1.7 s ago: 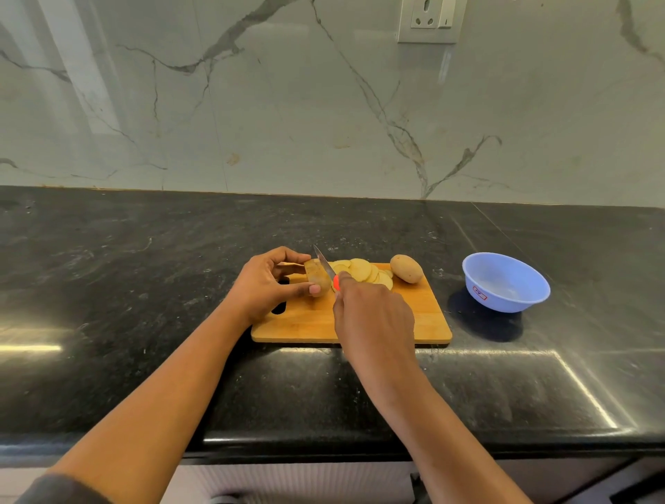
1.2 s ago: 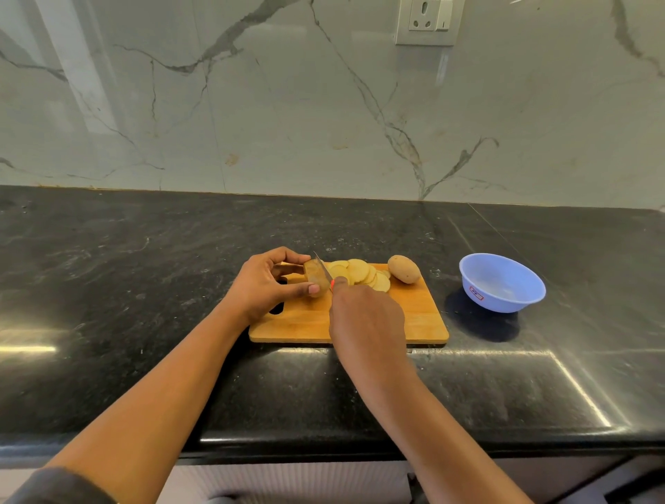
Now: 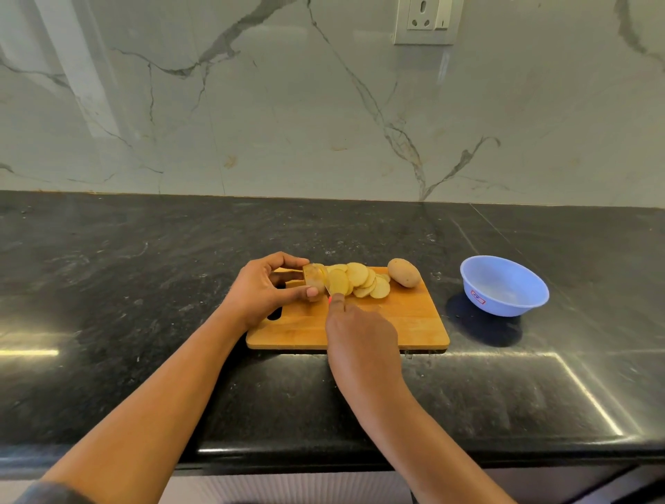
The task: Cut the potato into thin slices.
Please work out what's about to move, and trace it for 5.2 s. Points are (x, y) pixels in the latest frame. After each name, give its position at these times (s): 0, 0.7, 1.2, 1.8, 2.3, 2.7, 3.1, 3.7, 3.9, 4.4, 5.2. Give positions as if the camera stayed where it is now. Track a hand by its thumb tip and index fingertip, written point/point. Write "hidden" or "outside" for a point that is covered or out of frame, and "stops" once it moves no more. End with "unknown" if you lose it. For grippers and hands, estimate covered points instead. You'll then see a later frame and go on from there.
red-handled knife: (327, 292) (324, 296) (341, 285) (323, 281) (320, 282) (323, 290) (322, 293) (321, 302) (322, 303) (331, 281) (415, 262)
left hand: (318, 291)/(311, 264) (315, 290)/(308, 263) (316, 294)/(309, 262) (314, 289)/(308, 262) (316, 291)/(310, 263) (317, 292)/(310, 263) (318, 292)/(311, 262) (314, 286)/(308, 261) (310, 285)/(305, 260) (312, 287)/(307, 260) (329, 299)/(330, 261)
right hand: (334, 312)/(336, 266) (333, 313)/(333, 272) (349, 293)/(354, 260) (329, 289)/(331, 256) (331, 300)/(331, 265) (326, 317)/(326, 283) (323, 320)/(322, 293) (325, 329)/(325, 319) (328, 318)/(326, 309) (334, 288)/(336, 263) (418, 277)/(419, 258)

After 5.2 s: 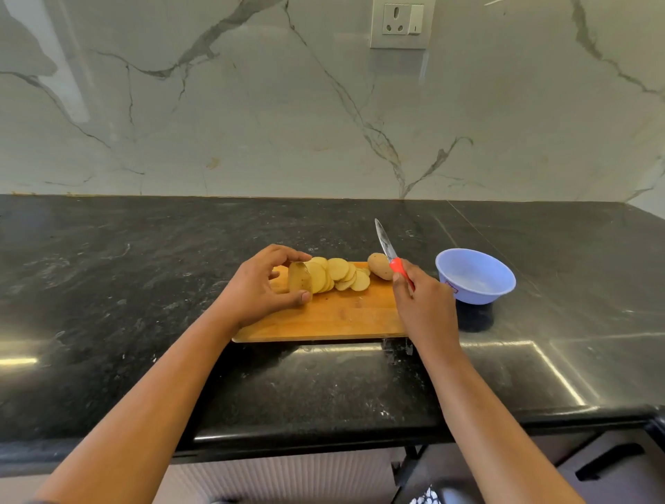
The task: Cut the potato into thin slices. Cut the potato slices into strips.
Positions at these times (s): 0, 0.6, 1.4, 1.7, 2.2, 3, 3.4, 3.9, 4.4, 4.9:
red-handled knife: (392, 256) (424, 259) (394, 261) (394, 261) (374, 260) (372, 261) (374, 260) (380, 256) (432, 253) (419, 252)
large cut potato piece: (299, 279) (362, 303) stops
bunch of potato slices: (331, 273) (331, 273) (326, 274) (324, 275) (257, 261) (268, 270) (271, 276) (281, 271) (272, 274) (272, 274)
left hand: (311, 292)/(311, 256) (368, 307)/(375, 241) (327, 292)/(356, 255) (331, 295)/(344, 264) (276, 253)/(263, 239) (288, 274)/(246, 241) (285, 261)/(252, 242) (297, 269)/(275, 249) (364, 281)/(361, 254) (360, 276)/(358, 265)
right hand: (395, 269)/(397, 252) (433, 274)/(422, 265) (401, 275)/(399, 258) (402, 274)/(401, 257) (380, 275)/(381, 256) (379, 278)/(377, 260) (381, 278)/(379, 259) (386, 272)/(387, 253) (443, 267)/(434, 262) (426, 264)/(422, 254)

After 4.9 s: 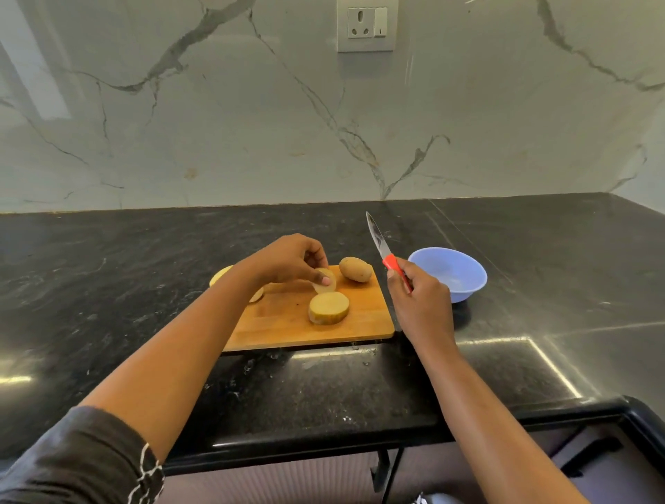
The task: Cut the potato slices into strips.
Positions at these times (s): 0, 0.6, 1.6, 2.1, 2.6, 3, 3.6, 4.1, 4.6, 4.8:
red-handled knife: (386, 253) (354, 263) (371, 258) (368, 259) (364, 262) (343, 278) (323, 278) (315, 274) (314, 274) (310, 269)
large cut potato piece: (328, 308) (328, 308) (328, 280) (310, 278) (311, 296) (312, 281) stops
small potato slice: (324, 281) (222, 318) stops
left hand: (330, 279)/(328, 269) (238, 310)/(245, 303) (338, 291)/(335, 252) (321, 289)/(317, 262) (319, 304)/(319, 272) (321, 289)/(309, 259) (316, 289)/(303, 258) (315, 287)/(303, 259) (315, 287)/(305, 258) (311, 283)/(303, 259)
right hand: (392, 265)/(390, 255) (361, 278)/(361, 257) (378, 273)/(378, 255) (374, 273)/(376, 254) (369, 272)/(370, 253) (352, 288)/(349, 258) (328, 279)/(323, 258) (315, 270)/(311, 253) (317, 287)/(318, 260) (315, 295)/(317, 271)

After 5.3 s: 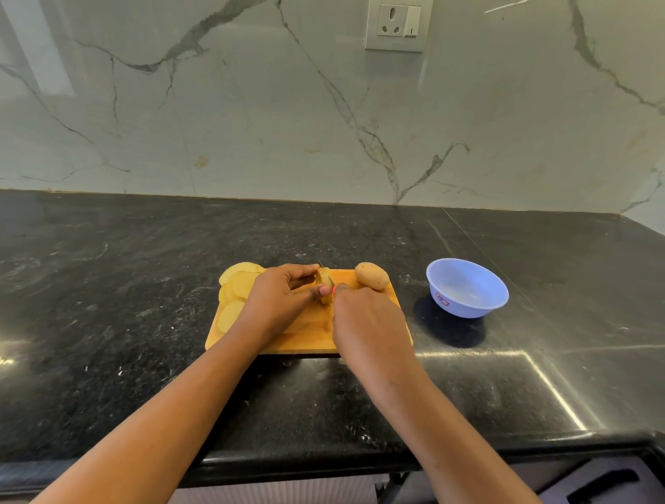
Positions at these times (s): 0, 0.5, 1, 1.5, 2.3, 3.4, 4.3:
red-handled knife: (332, 285) (332, 288) (330, 291) (331, 294) (390, 303) (345, 285) (373, 277)
large cut potato piece: (324, 282) (324, 280) (325, 281) (324, 281) (311, 288) (249, 286) hidden
left hand: (329, 285)/(319, 260) (330, 283)/(319, 260) (329, 283)/(320, 261) (330, 287)/(323, 261) (310, 283)/(312, 260) (264, 298)/(241, 266) (313, 312)/(313, 267)
right hand: (342, 307)/(336, 288) (337, 327)/(337, 304) (327, 337)/(330, 310) (325, 330)/(329, 313) (399, 312)/(390, 289) (353, 297)/(351, 270) (382, 291)/(375, 272)

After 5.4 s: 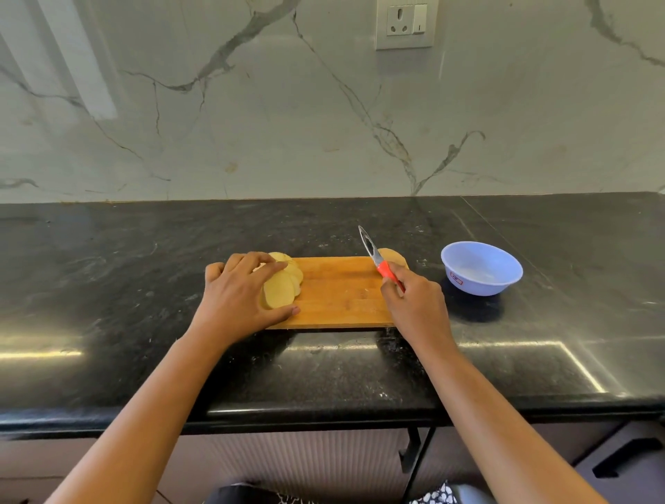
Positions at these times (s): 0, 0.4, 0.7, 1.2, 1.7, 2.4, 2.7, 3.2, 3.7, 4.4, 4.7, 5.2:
red-handled knife: (379, 262) (394, 257) (414, 253) (435, 254) (400, 271) (394, 276) (393, 275) (391, 272) (385, 272) (392, 272) (389, 271) (382, 269)
small whole potato: (392, 260) (392, 260) (392, 260) (392, 262) (356, 272) stops
left hand: (298, 308)/(284, 258) (292, 314)/(284, 260) (306, 308)/(293, 247) (393, 273)/(402, 243) (366, 284)/(360, 254) (368, 278)/(362, 252) stops
right hand: (385, 273)/(384, 254) (402, 270)/(396, 253) (424, 267)/(414, 256) (444, 267)/(435, 258) (409, 285)/(405, 258) (402, 279)/(395, 255) (401, 275)/(396, 251) (398, 274)/(393, 250) (388, 273)/(384, 245) (402, 273)/(397, 248) (399, 272)/(392, 246) (387, 267)/(381, 242)

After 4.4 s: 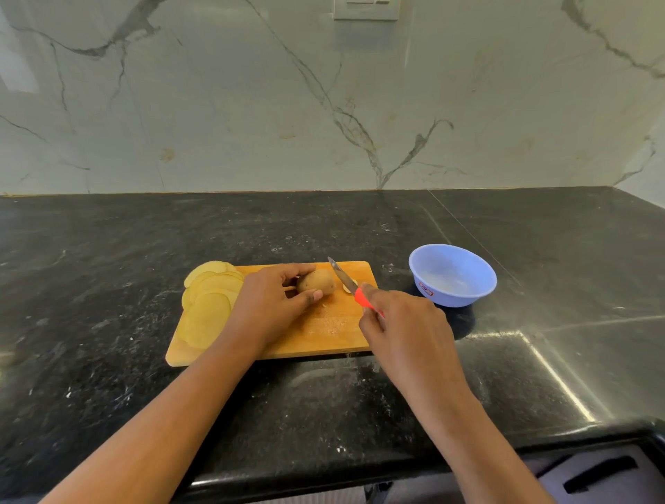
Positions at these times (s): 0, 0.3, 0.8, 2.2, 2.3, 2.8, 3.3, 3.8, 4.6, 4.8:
red-handled knife: (353, 288) (349, 288) (342, 285) (341, 287) (342, 288) (334, 284) (335, 306) (340, 286) (335, 287) (331, 284)
right hand: (365, 290)/(359, 258) (360, 289)/(352, 257) (347, 283)/(340, 250) (349, 290)/(340, 256) (347, 289)/(340, 256) (338, 285)/(333, 251) (339, 320)/(336, 278) (346, 290)/(339, 256) (338, 288)/(332, 257) (331, 285)/(328, 256)

